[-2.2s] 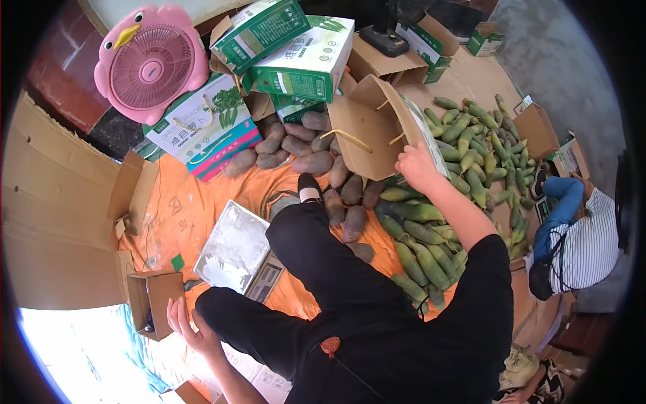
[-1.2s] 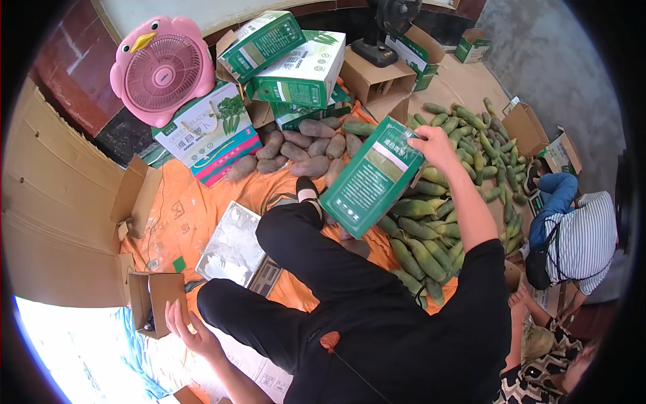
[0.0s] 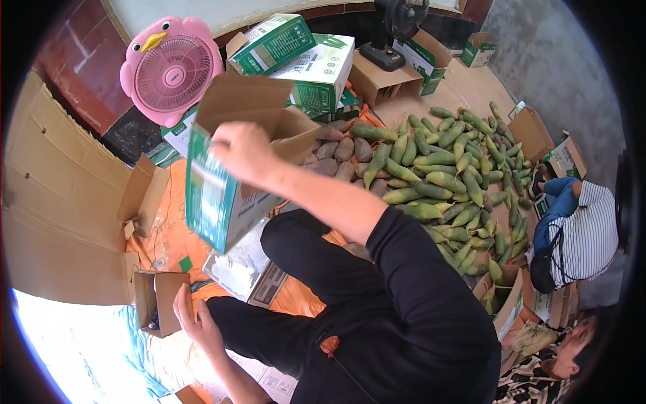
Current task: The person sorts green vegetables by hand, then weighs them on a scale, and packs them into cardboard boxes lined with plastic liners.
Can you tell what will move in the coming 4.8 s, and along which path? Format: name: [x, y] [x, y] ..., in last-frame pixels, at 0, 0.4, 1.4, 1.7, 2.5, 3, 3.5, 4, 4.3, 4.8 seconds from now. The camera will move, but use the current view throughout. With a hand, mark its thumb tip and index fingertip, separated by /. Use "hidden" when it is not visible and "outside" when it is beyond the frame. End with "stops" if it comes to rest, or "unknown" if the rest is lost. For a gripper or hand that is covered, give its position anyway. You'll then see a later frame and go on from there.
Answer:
green and white cardboard box with rope handles: [247, 162] [216, 207] [221, 237] [222, 236] [225, 232] stops
left hand: [198, 302]/[184, 288] [184, 286]/[178, 273] [196, 293]/[195, 292] [197, 293]/[196, 291] [198, 293]/[199, 298] [204, 296]/[197, 294] [200, 297]/[185, 285] [193, 283]/[165, 273] [215, 265]/[185, 246] [238, 266]/[235, 261]
right hand: [214, 148]/[218, 147] [199, 279]/[200, 275] [213, 301]/[217, 299] [214, 305]/[219, 301] [215, 300]/[216, 298] [216, 300]/[217, 301] [211, 300]/[212, 299] [221, 258]/[221, 256] [313, 198]/[312, 196] [407, 216]/[408, 212]

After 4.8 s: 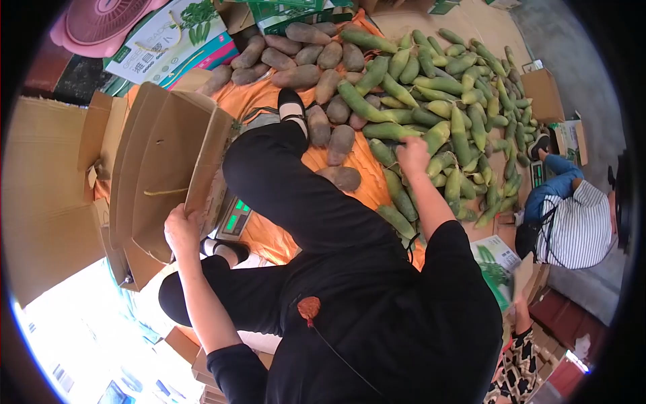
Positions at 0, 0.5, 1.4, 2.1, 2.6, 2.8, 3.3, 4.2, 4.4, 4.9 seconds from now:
green and white cardboard box with rope handles: [172, 170] [170, 180] [167, 187] [166, 178] [173, 179] [177, 176] [177, 171] [167, 183] [166, 186] [168, 180]
green radish: hidden [434, 166] [241, 114] [208, 175] [197, 200] stops
thick green radish: [436, 138] [436, 138] [436, 138] [436, 138] [436, 138] [436, 138] [411, 121] [236, 94] [158, 163] [198, 153]
left hand: [193, 213]/[189, 207] [193, 229]/[191, 220] stops
right hand: [403, 147]/[405, 142] [425, 159]/[428, 166] [265, 129]/[250, 96] [170, 213]/[166, 205] [332, 81]/[331, 75] [396, 114]/[395, 104] [429, 135]/[429, 120] [284, 109]/[260, 67] [198, 149]/[162, 136] [194, 166]/[188, 160]

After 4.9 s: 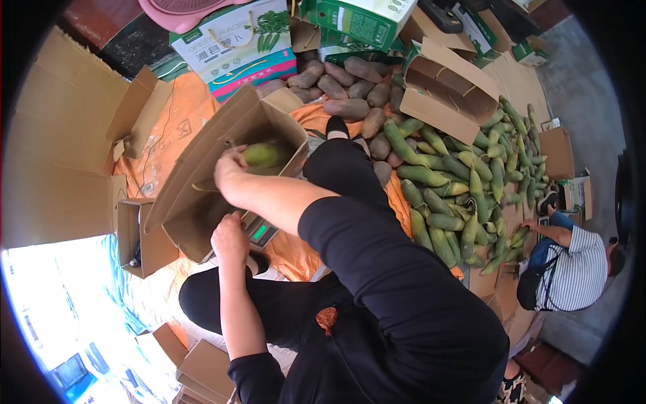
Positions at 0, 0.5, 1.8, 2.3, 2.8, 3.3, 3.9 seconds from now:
long curved green radish: [400, 143] [400, 143] [385, 146] [336, 105] [212, 192] [242, 192] [242, 192]
right hand: [248, 166]/[241, 159] [214, 193]/[208, 187] [389, 161]/[397, 146] [346, 124]/[345, 93] [209, 207]/[199, 189] [363, 165]/[361, 157] [381, 229]/[381, 224]

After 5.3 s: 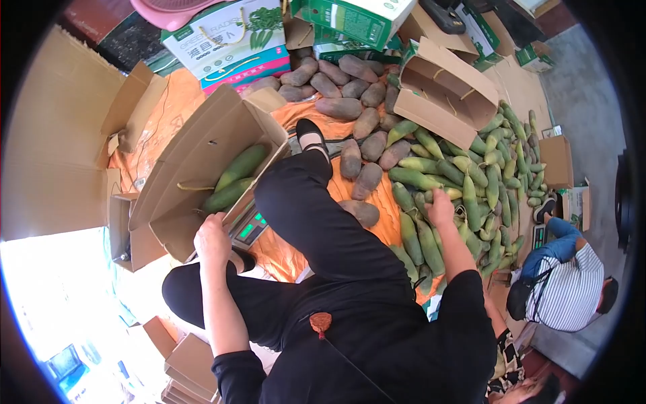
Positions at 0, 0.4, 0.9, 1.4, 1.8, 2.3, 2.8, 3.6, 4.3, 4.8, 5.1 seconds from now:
long green radish: [432, 199] [376, 101] [238, 170] [255, 157] stops
green radish with pale tail: [402, 130] [402, 130] [402, 130] [402, 130] [402, 130] [401, 130] [392, 139] [197, 180] [216, 194] [229, 203] [229, 203]
left hand: [225, 227]/[224, 216] [222, 226]/[224, 218] [225, 226]/[223, 217] [226, 226]/[225, 216] [226, 224]/[226, 216] [225, 221]/[227, 214] [226, 220]/[228, 214] [226, 228]/[226, 217] [229, 228]/[225, 218] [215, 217]/[213, 215] [207, 214]/[207, 215]
right hand: [427, 207]/[433, 190] [398, 112]/[416, 72] [243, 134]/[246, 105] [377, 187]/[378, 182] [391, 162]/[397, 159] [394, 123]/[408, 132] [386, 147]/[391, 147] [229, 173]/[206, 141] [376, 215]/[375, 210] [417, 206]/[421, 190] [416, 209]/[420, 192]

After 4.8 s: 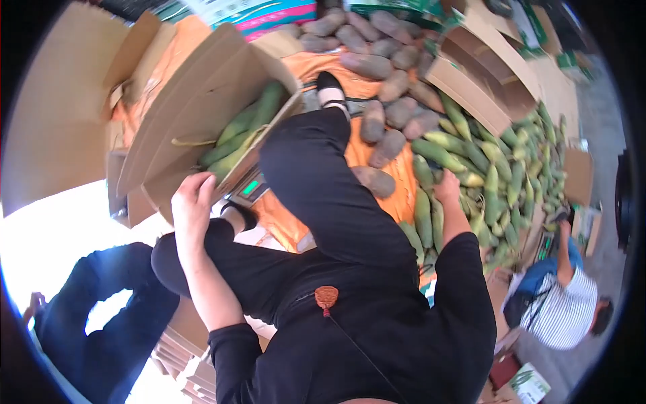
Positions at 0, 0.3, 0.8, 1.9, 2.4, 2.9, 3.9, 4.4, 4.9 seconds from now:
green and white cardboard box with rope handles: [209, 121] [209, 121] [209, 121] [205, 134] [207, 139] [210, 135] [213, 129] [212, 130] [202, 131]
short green radish: hidden [439, 178] [446, 177] [234, 115] stops
plump green radish: [423, 172] [423, 172] [423, 172] [423, 172] [423, 172] [423, 172] [420, 167] [420, 171] [422, 55]
left hand: [210, 179]/[209, 176] [202, 175]/[202, 175] [206, 178]/[206, 178] [217, 195]/[214, 184] [219, 194]/[214, 181] [221, 192]/[215, 177] [225, 191]/[220, 177] [222, 192]/[216, 178] [211, 200]/[207, 189]
right hand: [437, 186]/[444, 169] [435, 189]/[442, 171] [443, 187]/[451, 174] [282, 63]/[287, 40] [402, 158]/[402, 152] [393, 191]/[394, 188] [412, 174]/[425, 158] [411, 183]/[424, 162] [382, 81]/[399, 30]

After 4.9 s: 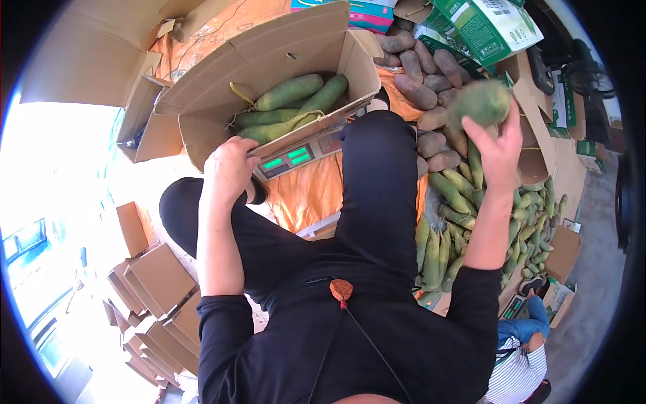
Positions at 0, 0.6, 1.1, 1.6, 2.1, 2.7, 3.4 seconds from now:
green and white cardboard box with rope handles: [271, 89] [270, 88] [269, 96] [274, 91] [274, 87] [267, 90] [230, 84]
plump green radish: [478, 105] [249, 100] [265, 96] stops
left hand: [256, 158]/[255, 146] [254, 160]/[254, 148] [255, 152]/[251, 134] [254, 144]/[251, 128] [231, 131]/[227, 116] [194, 136]/[188, 156] [168, 130]/[165, 143]
right hand: [466, 117]/[488, 85] [227, 136]/[223, 97] [347, 38]/[354, 25] [355, 44]/[359, 36] [372, 43]/[378, 37] [362, 75]/[377, 68] [332, 51]/[348, 52]

